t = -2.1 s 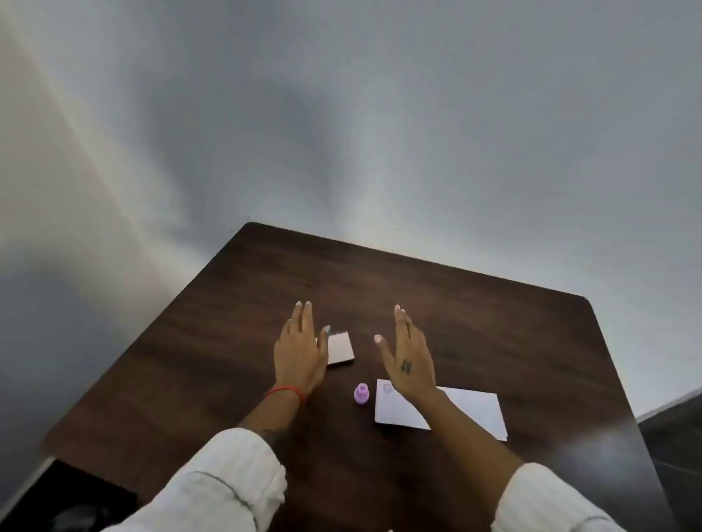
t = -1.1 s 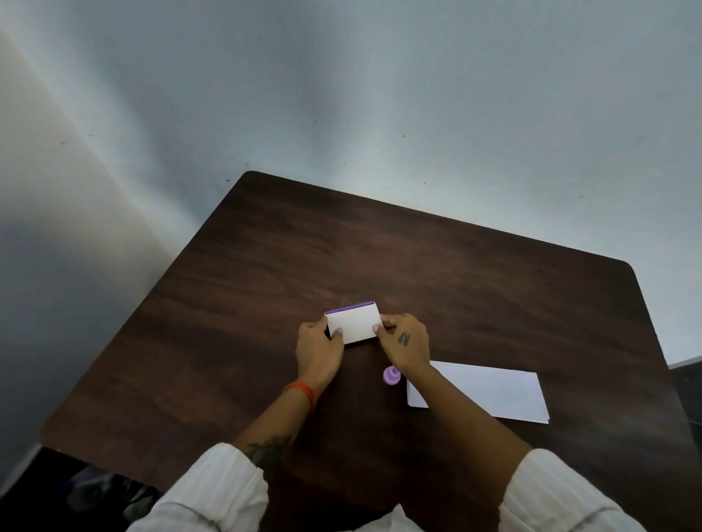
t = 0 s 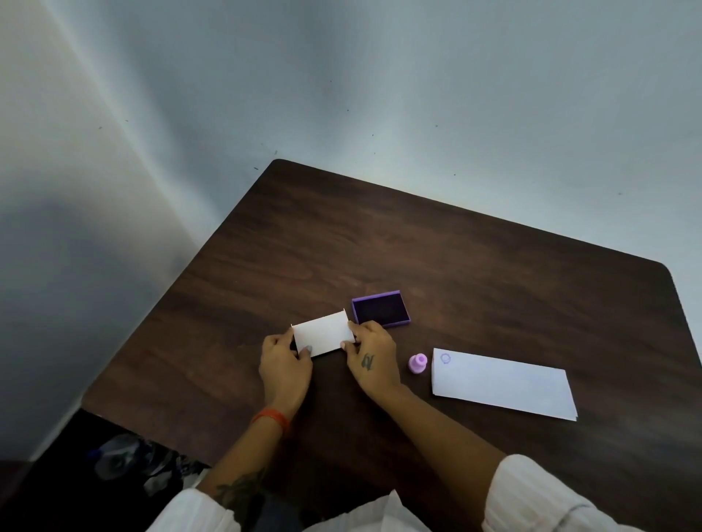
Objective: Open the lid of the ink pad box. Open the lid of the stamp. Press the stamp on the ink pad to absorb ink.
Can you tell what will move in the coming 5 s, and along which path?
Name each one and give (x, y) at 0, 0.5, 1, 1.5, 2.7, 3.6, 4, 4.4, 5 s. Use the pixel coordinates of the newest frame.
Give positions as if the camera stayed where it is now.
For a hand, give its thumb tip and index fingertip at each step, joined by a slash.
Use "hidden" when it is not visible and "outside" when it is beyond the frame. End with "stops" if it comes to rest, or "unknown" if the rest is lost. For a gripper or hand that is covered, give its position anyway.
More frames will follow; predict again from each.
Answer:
small pink stamp: (418, 363) (419, 361) (420, 359) (421, 345) (436, 338) (423, 322) (381, 308) (368, 316) (366, 316)
left hand: (306, 345)/(287, 324) (364, 332)/(348, 291) (420, 372)/(418, 344) (419, 353)/(420, 339) (417, 363)/(418, 342) (378, 336)/(348, 289) (374, 330)/(353, 296) stops
right hand: (345, 339)/(352, 316) (384, 306)/(394, 286) (411, 350)/(418, 351) (414, 342)/(418, 340) (437, 341)/(433, 330) (424, 327)/(421, 315) (383, 307)/(382, 308) (370, 320)/(366, 304) (367, 317)/(364, 304)

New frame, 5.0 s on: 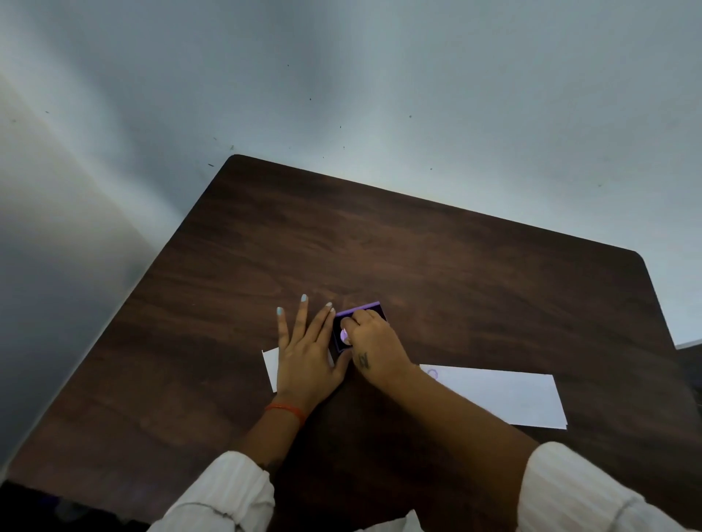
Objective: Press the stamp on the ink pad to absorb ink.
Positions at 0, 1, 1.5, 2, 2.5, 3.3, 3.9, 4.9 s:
small pink stamp: (346, 336) (344, 322) (343, 324) (347, 320) (355, 328) (365, 316) (367, 327) (376, 324)
right hand: (346, 337)/(342, 321) (347, 312)/(346, 315) (349, 326)/(343, 317) (352, 319)/(347, 320) (356, 328)/(352, 315) (371, 314)/(365, 311) (370, 320)/(368, 320) (378, 324)/(373, 313)

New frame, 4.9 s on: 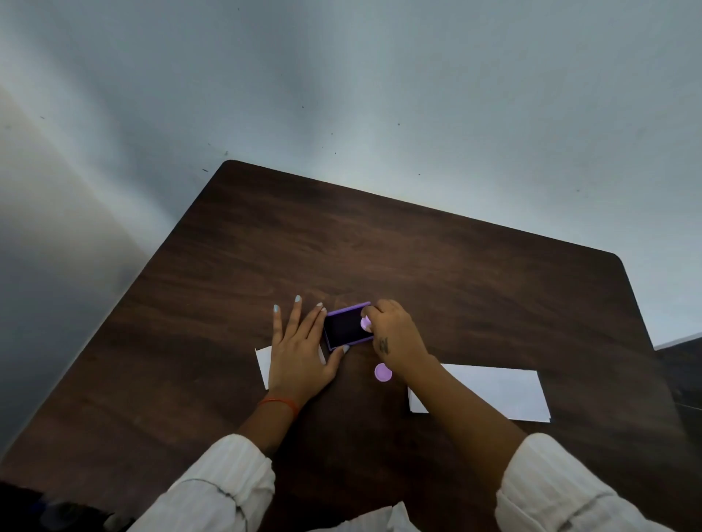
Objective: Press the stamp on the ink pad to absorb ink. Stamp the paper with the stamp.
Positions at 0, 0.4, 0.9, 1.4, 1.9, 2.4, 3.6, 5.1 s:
small pink stamp: (366, 322) (367, 322) (365, 323) (397, 309) (483, 359) (503, 379) (439, 371) (429, 370)
left hand: (344, 344)/(323, 311) (346, 344)/(323, 310) (345, 345)/(323, 311) (350, 344)/(319, 307) (397, 348)/(375, 307) (428, 393)/(418, 356) stops
right hand: (368, 322)/(364, 312) (367, 318)/(366, 315) (365, 317)/(365, 308) (397, 311)/(393, 303) (484, 368)/(472, 355) (506, 385)/(494, 375) (431, 369)/(441, 359) (418, 378)/(430, 358)

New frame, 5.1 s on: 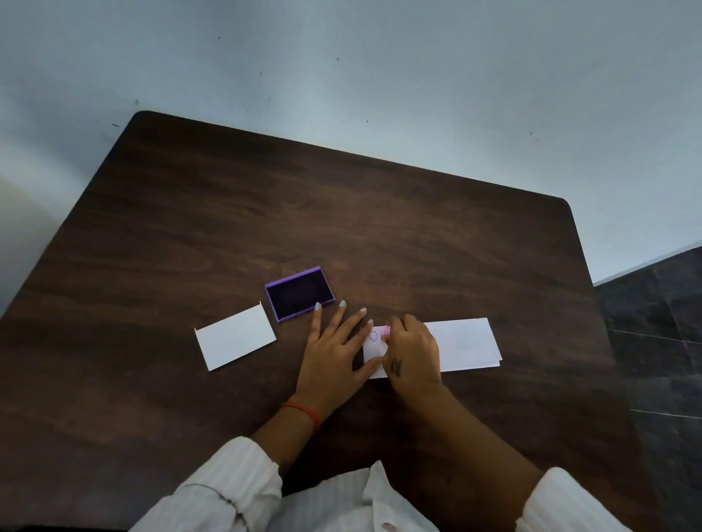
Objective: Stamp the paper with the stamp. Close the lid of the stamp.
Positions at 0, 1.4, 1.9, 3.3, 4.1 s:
small pink stamp: (385, 332) (436, 348) (417, 354) (368, 355) (372, 354)
round pink stamp cap: (338, 340) (338, 340) (340, 343) (354, 356) (357, 354)
left hand: (383, 355)/(372, 322) (348, 360)/(331, 315) (342, 349)/(337, 327) (361, 363)/(358, 344) (360, 362)/(359, 341)
right hand: (374, 342)/(386, 319) (437, 347)/(426, 344) (418, 356)/(407, 350) (360, 353)/(364, 335) (359, 356)/(362, 346)

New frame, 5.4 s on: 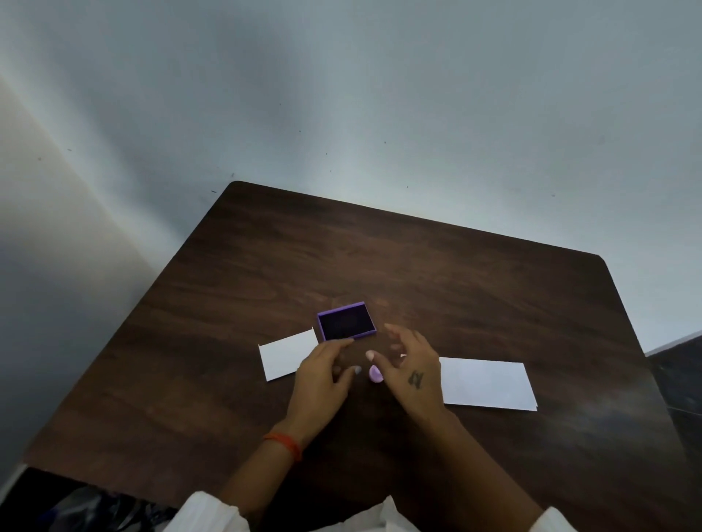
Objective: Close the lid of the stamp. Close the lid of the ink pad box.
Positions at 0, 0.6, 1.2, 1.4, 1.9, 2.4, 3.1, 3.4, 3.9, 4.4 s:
white ink pad lid: (290, 354) (291, 353) (294, 353) (297, 355) (333, 321) (346, 321) (347, 328) stops
left hand: (355, 366)/(353, 334) (269, 361)/(247, 339) (271, 360)/(259, 343) (267, 365)/(259, 346) (306, 331)/(296, 307) (322, 333)/(311, 313) (325, 339)/(317, 320) stops
right hand: (365, 354)/(383, 326) (316, 356)/(321, 340) (316, 356)/(321, 346) (322, 353)/(328, 340) (357, 322)/(362, 312) (369, 319)/(373, 310) (372, 326)/(377, 316) stops

